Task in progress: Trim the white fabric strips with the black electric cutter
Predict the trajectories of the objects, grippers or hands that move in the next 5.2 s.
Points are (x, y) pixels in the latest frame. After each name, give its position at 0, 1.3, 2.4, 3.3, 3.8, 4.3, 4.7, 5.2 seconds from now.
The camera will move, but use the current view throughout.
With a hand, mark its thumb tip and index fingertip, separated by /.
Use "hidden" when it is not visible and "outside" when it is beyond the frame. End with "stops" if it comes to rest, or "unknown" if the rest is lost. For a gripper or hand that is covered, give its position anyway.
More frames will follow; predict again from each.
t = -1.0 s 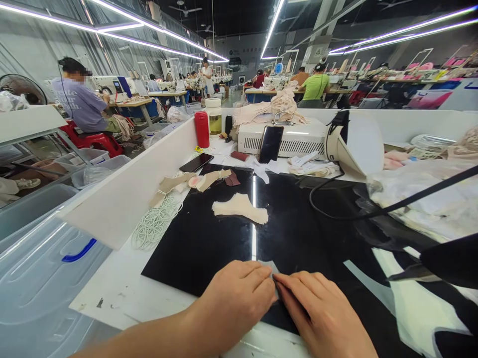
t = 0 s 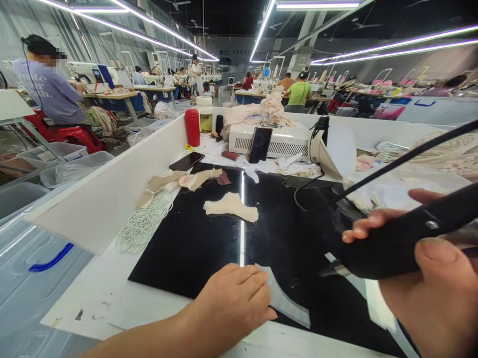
black electric cutter: hidden (370, 214) (432, 231) outside outside outside outside outside
translucent white fabric strip: (274, 290) (274, 293) (272, 287) (259, 286) (261, 287) (258, 286) stops
left hand: (281, 313)/(265, 293) (279, 310)/(264, 294) (277, 303)/(266, 286) (295, 303)/(285, 297) (291, 300)/(286, 305) (289, 300)/(286, 300) (292, 304)/(289, 301) (288, 300)/(287, 298)

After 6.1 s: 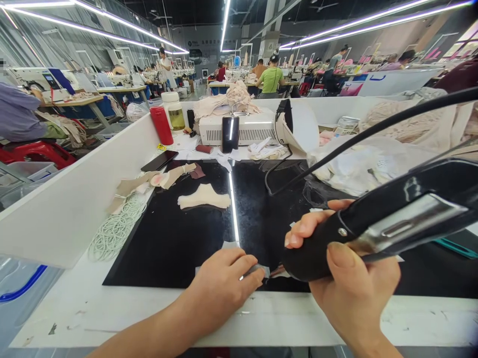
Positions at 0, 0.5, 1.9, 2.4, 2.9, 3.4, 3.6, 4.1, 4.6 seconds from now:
black electric cutter: (392, 219) (364, 203) (245, 221) (229, 211) (229, 220) (229, 213) (245, 222) (296, 213) (284, 196)
translucent white fabric strip: (234, 265) (233, 263) (220, 263) (219, 270) (217, 271) (217, 270) (221, 263) (233, 256) (238, 259)
left hand: (257, 273)/(263, 271) (219, 271)/(223, 258) (193, 283)/(199, 277) (198, 287)/(203, 278) (194, 282)/(201, 277) (193, 276)/(201, 269) (193, 279)/(201, 275) (211, 269)/(214, 272) (227, 288)/(239, 249)
right hand: (323, 234)/(331, 213) (302, 228)/(315, 197) (212, 227)/(238, 206) (192, 221)/(219, 201) (196, 221)/(225, 202) (193, 224)/(220, 206) (214, 228)/(240, 204) (265, 215)/(285, 199) (250, 200)/(272, 185)

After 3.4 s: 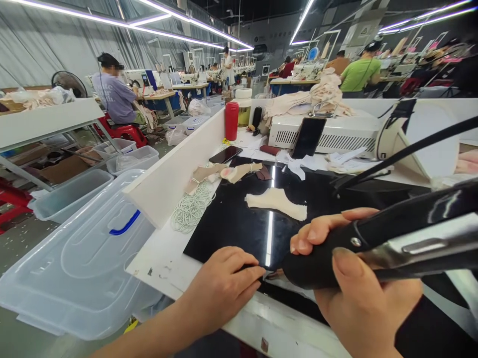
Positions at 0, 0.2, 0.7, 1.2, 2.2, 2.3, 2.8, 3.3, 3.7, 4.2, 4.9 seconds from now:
black electric cutter: (392, 239) (434, 261) outside outside (448, 243) (444, 247) (435, 271) outside outside outside outside
translucent white fabric strip: (288, 282) (292, 277) (309, 276) (308, 280) (307, 282) (307, 283) (301, 281) (308, 273) (294, 271) (295, 262) (293, 266)
left hand: (260, 277)/(265, 273) (259, 279)/(265, 279) (281, 279)/(279, 281) (291, 305)/(310, 269) (299, 328)/(317, 265) (298, 328)/(317, 265) (295, 325)/(321, 268) (290, 302)/(290, 283) (271, 232)/(277, 240) (290, 247)/(295, 247) (304, 312)/(310, 266)
right hand: (330, 235)/(349, 221) (378, 251)/(392, 229) (449, 259)/(466, 242) (427, 231)/(440, 216) (387, 229)/(414, 214) (391, 236)/(413, 217) (399, 271)/(405, 237) (441, 240)/(469, 223) (457, 241)/outside (437, 235)/(456, 223) (404, 222)/(422, 214)

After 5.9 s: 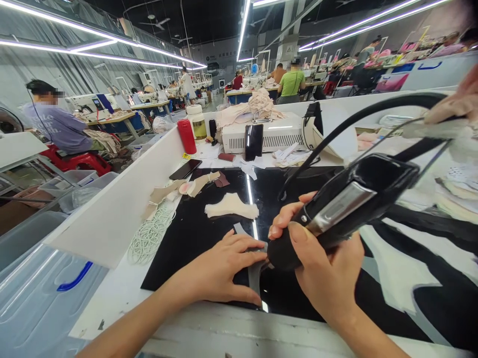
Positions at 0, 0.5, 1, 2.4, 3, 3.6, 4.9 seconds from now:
black electric cutter: (345, 206) (363, 223) (362, 222) (359, 217) (367, 221) (373, 202) (408, 197)
translucent white fabric strip: (256, 266) (258, 264) (260, 257) (266, 282) (264, 274) (270, 255) (271, 261)
left hand: (268, 310)/(274, 261) (265, 310)/(275, 263) (255, 292)/(263, 257) (265, 294)/(274, 276) (261, 287)/(270, 268) (264, 287)/(276, 271) (272, 293)/(276, 264)
right hand: (285, 215)/(304, 206) (300, 242)/(308, 219) (295, 237)/(310, 218) (297, 232)/(314, 211) (303, 230)/(319, 213) (305, 210)/(326, 198) (329, 206)/(358, 195)

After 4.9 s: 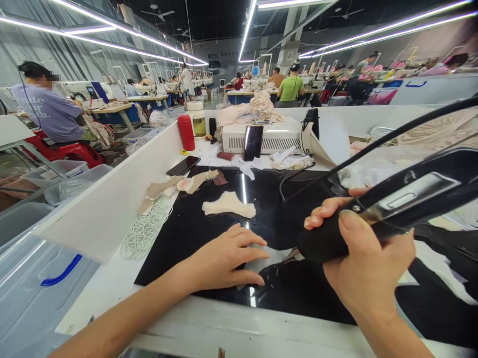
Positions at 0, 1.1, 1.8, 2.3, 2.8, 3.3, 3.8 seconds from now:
black electric cutter: (400, 201) (412, 202) (402, 201) (401, 204) (403, 203) (401, 202) (410, 209)
translucent white fabric strip: (265, 259) (271, 255) (270, 255) (279, 256) (275, 257) stops
left hand: (266, 289)/(269, 262) (268, 280)/(278, 263) (268, 280)/(276, 267) (276, 262)/(281, 258) (269, 269)/(280, 258) stops
right hand: (326, 207)/(353, 198) (345, 203)/(367, 198) (343, 202)/(364, 197) (344, 204)/(360, 196) (342, 204)/(358, 197) (342, 203)/(360, 198) (343, 209)/(363, 199)

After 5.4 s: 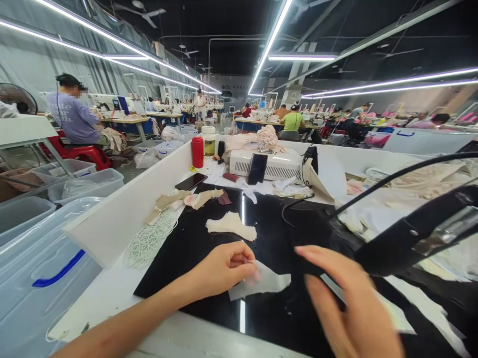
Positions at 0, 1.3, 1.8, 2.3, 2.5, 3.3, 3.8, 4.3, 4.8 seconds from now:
translucent white fabric strip: (258, 280) (233, 224) (237, 226) (229, 222) stops
translucent white fabric strip: (340, 293) hidden hidden hidden (355, 313) (318, 320) (287, 311) (285, 313) (273, 309)
left hand: (258, 271)/(249, 268) (231, 227)/(229, 217) (230, 224)/(229, 223) (283, 289)/(278, 292) (304, 314)/(300, 321) (310, 296)/(310, 307) (275, 300)/(295, 292) (276, 293)/(282, 301) (280, 296)/(281, 290)

